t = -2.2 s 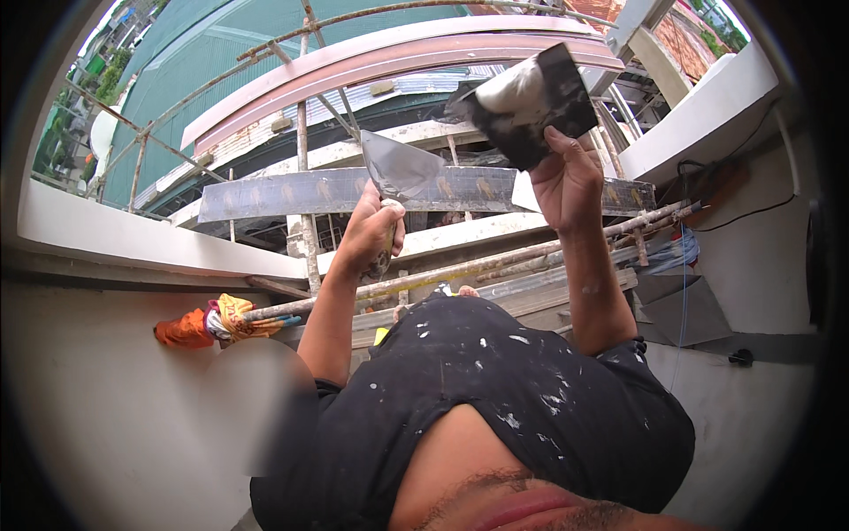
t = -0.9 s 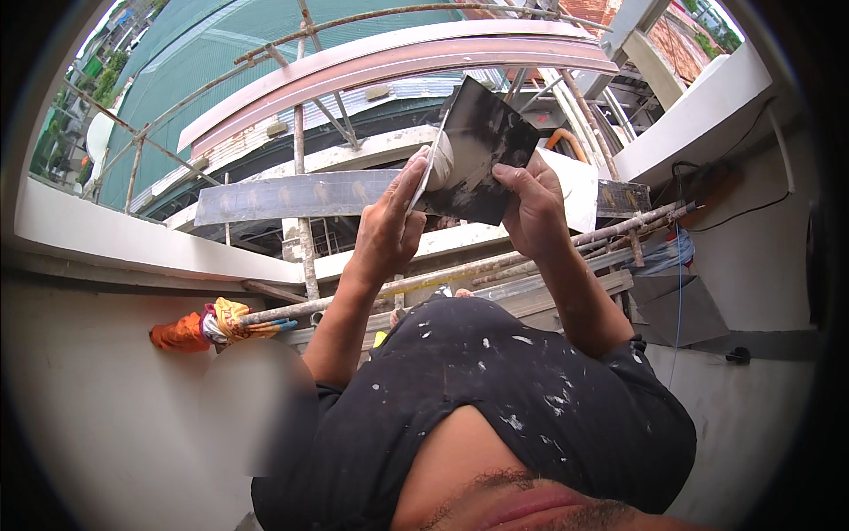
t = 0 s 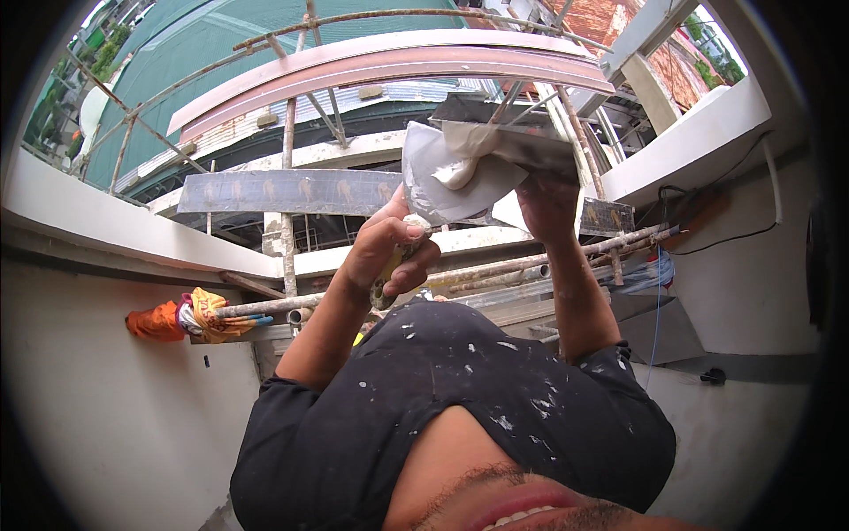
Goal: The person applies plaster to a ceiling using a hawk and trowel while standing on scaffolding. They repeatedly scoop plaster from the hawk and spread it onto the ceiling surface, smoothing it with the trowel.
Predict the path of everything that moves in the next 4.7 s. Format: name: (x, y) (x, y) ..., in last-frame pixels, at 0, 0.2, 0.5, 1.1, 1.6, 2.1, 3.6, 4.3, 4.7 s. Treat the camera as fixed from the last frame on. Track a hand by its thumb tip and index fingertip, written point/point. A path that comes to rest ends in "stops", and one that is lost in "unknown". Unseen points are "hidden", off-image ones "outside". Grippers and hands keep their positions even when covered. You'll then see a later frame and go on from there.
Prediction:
wide putty knife with handle: (438, 199) (429, 196) (386, 149) (427, 172) (488, 191) (394, 132) (377, 137) (346, 169) (321, 188)
black rectangular plastering blade: (511, 143) (507, 148) (521, 147) (567, 130) (542, 169) (554, 180) hidden hidden hidden
left hand: (412, 230)/(437, 172) (411, 234)/(422, 158) (408, 183)/(396, 144) (410, 213)/(424, 178) (454, 222)/(496, 175) (423, 164)/(404, 131) (398, 164)/(400, 176) (368, 182)/(361, 179) (346, 199)/(334, 188)
right hand: (515, 174)/(518, 150) (501, 181)/(482, 167) (542, 168)/(527, 147) (581, 159)/(580, 135) (546, 190)/(547, 159) (572, 203)/(566, 170) unknown

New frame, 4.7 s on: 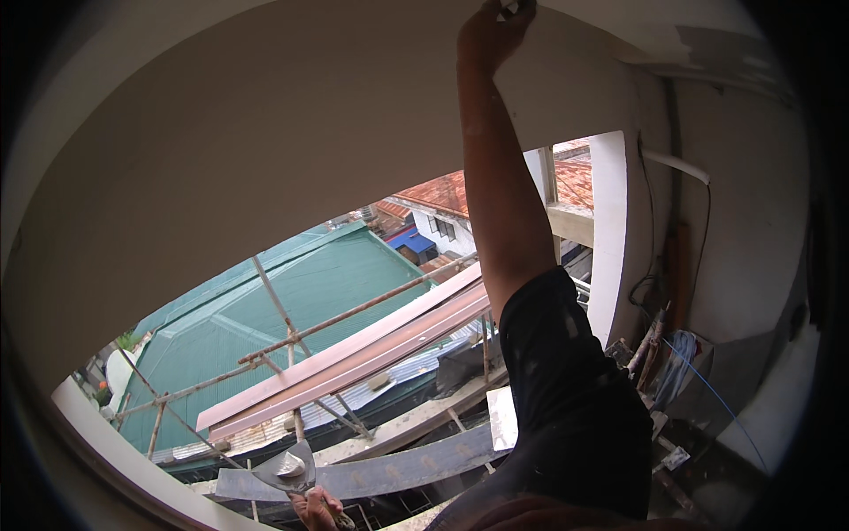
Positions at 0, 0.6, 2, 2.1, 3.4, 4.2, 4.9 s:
wide putty knife with handle: (295, 478) (276, 493) (247, 514) (246, 513) (332, 276) (241, 79) (199, 337)
black rectangular plastering blade: (512, 8) outside (178, 65) (172, 69) (534, 356) (514, 351) (556, 229)
left hand: (312, 483)/(305, 477) (294, 501)/(281, 487) (266, 527)/outside (265, 526)/outside (312, 298)/(344, 252) (224, 92)/(270, 48) (181, 366)/(198, 318)
right hand: outside outside (156, 49)/(208, 5) (150, 53)/(202, 7) (513, 360)/(509, 350) (520, 369)/(516, 365) (555, 250)/(554, 250)

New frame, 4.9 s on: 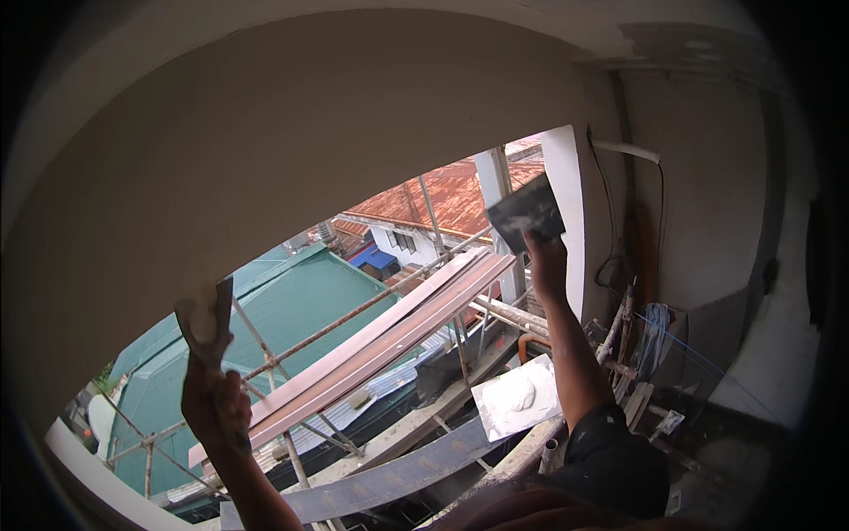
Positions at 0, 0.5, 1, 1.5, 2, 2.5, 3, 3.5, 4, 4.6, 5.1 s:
wide putty knife with handle: (207, 342) (246, 493) (244, 502) (253, 496) (237, 518) (236, 490) (296, 428) (281, 410) (291, 427) (263, 473) (227, 505)
black rectangular plastering blade: (527, 214) (535, 36) (501, 10) (378, 12) (206, 77) (124, 118) (309, 386) (460, 146) (548, 24) (445, 0) (261, 25)
left hand: (191, 373)/(204, 324) (237, 469)/(247, 444) (225, 480)/(230, 455) (254, 517)/(262, 514) outside (239, 509)/(246, 510) (278, 452)/(298, 418) (274, 445)/(279, 397) (287, 460)/(286, 420) (267, 505)/(260, 467) (237, 530)/(239, 513)
right hand: (528, 232)/(527, 234) (530, 40)/(543, 27) (495, 13)/(523, 3) (362, 11)/outside (187, 65)/(242, 5) (123, 131)/(138, 76) (323, 385)/(298, 379) (462, 172)/(459, 171) (537, 28)/(552, 18) (422, 3)/outside (239, 28)/outside

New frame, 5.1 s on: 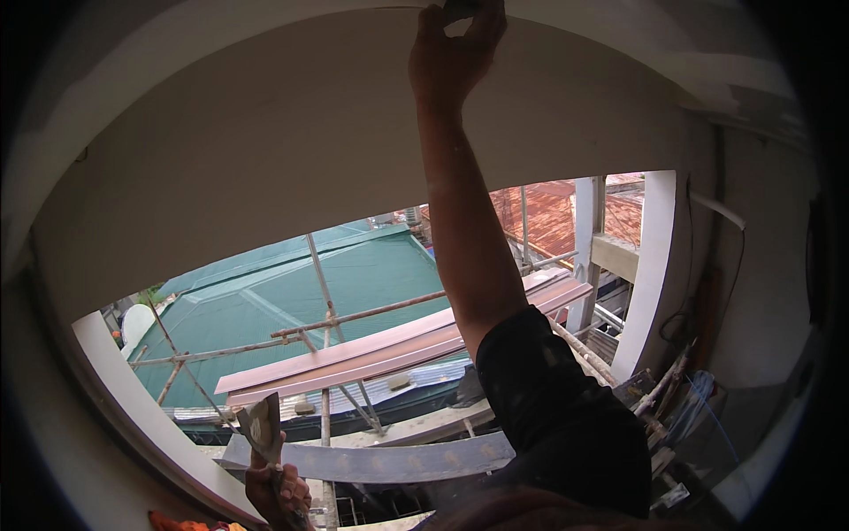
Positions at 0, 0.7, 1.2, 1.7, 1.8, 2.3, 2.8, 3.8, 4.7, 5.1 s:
wide putty knife with handle: (265, 438) (247, 436) (338, 406) (400, 370) (382, 360) (390, 359) (360, 372) (378, 373) (285, 421) (244, 447)
black rectangular plastering blade: (459, 11) (296, 52) (366, 369) (481, 329) (538, 252) (661, 87) (627, 59) (653, 67) (534, 25) (415, 2)
left hand: (264, 466)/(275, 450) (242, 460)/(259, 437) (317, 425)/(343, 397) (381, 394)/(400, 367) (377, 385)/(386, 357) (380, 380)/(391, 389) (348, 393)/(354, 413) (367, 395)/(375, 414) (286, 446)/(291, 423) (243, 473)/(256, 469)
right hand: (438, 6)/outside (277, 69)/(293, 35) (377, 371)/(355, 362) (503, 325)/(487, 316) (544, 268)/(538, 260) (659, 87)/(671, 80) (628, 45)/(647, 41) (648, 61)/(669, 58) (525, 9)/outside outside

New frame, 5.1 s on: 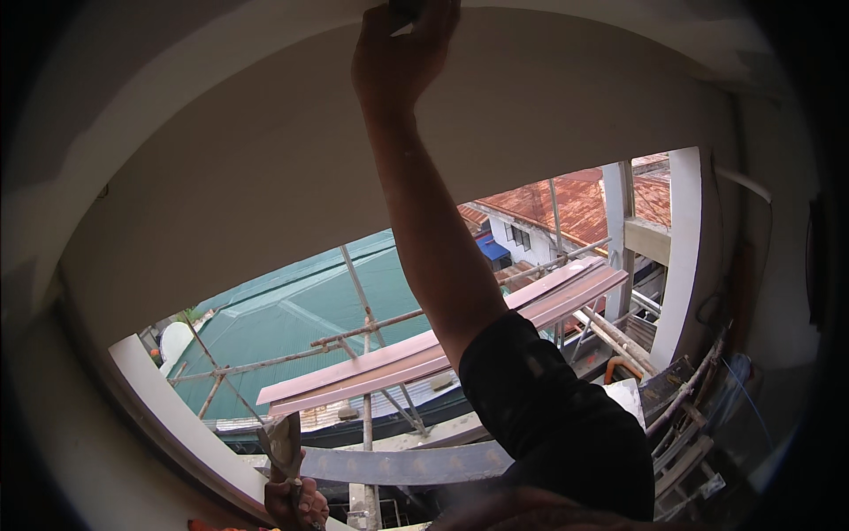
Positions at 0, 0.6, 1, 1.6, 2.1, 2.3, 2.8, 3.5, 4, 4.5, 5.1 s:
wide putty knife with handle: (284, 457) (289, 439) (392, 404) (380, 383) (358, 403) (340, 410) (308, 430) (515, 369) (568, 321) (554, 340) (571, 350)
black rectangular plastering blade: (405, 9) (223, 198) (420, 373) (692, 63) (653, 18) (602, 1) outside (537, 333) (625, 315) (621, 312) (609, 283)
left hand: (282, 481)/(296, 478) (284, 456)/(296, 453) (373, 423)/(374, 435) (376, 404)/(383, 380) (347, 422)/(350, 443) (329, 430)/(334, 455) (297, 449)/(305, 474) (492, 392)/(517, 362) (557, 341)/(573, 313) (544, 359)/(561, 335) (582, 365)/(555, 337)
right hand: (387, 1)/outside (261, 223)/(249, 197) (433, 376)/(409, 368) (688, 67)/(696, 61) (643, 16)/(666, 7) outside (326, 0)/outside (548, 335)/(535, 322) (627, 327)/(623, 319) (623, 321)/(622, 313) (619, 283)/(613, 276)

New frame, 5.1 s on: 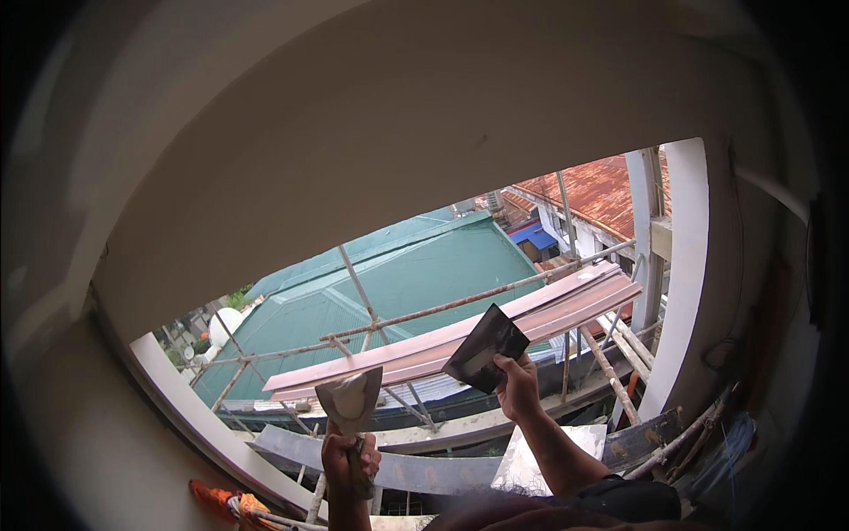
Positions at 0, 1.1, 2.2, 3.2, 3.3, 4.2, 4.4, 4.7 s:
wide putty knife with handle: (352, 418) (370, 429) (402, 402) (363, 393) (361, 393) (296, 406) (300, 409) (303, 410)
black rectangular plastering blade: (487, 349) (440, 361) (502, 303) (442, 160) (445, 130) (342, 67) (324, 58) (404, 47)
left hand: (348, 437)/(346, 400) (376, 448)/(374, 424) (385, 420)/(397, 380) (369, 408)/(362, 382) (365, 410)/(359, 383) (305, 421)/(307, 425) stops
right hand: (501, 353)/(499, 340) (457, 363)/(441, 356) (510, 324)/(513, 301) (430, 205)/(454, 182) (436, 172)/(462, 149) (373, 12)/outside (325, 39)/outside (376, 56)/(401, 25)

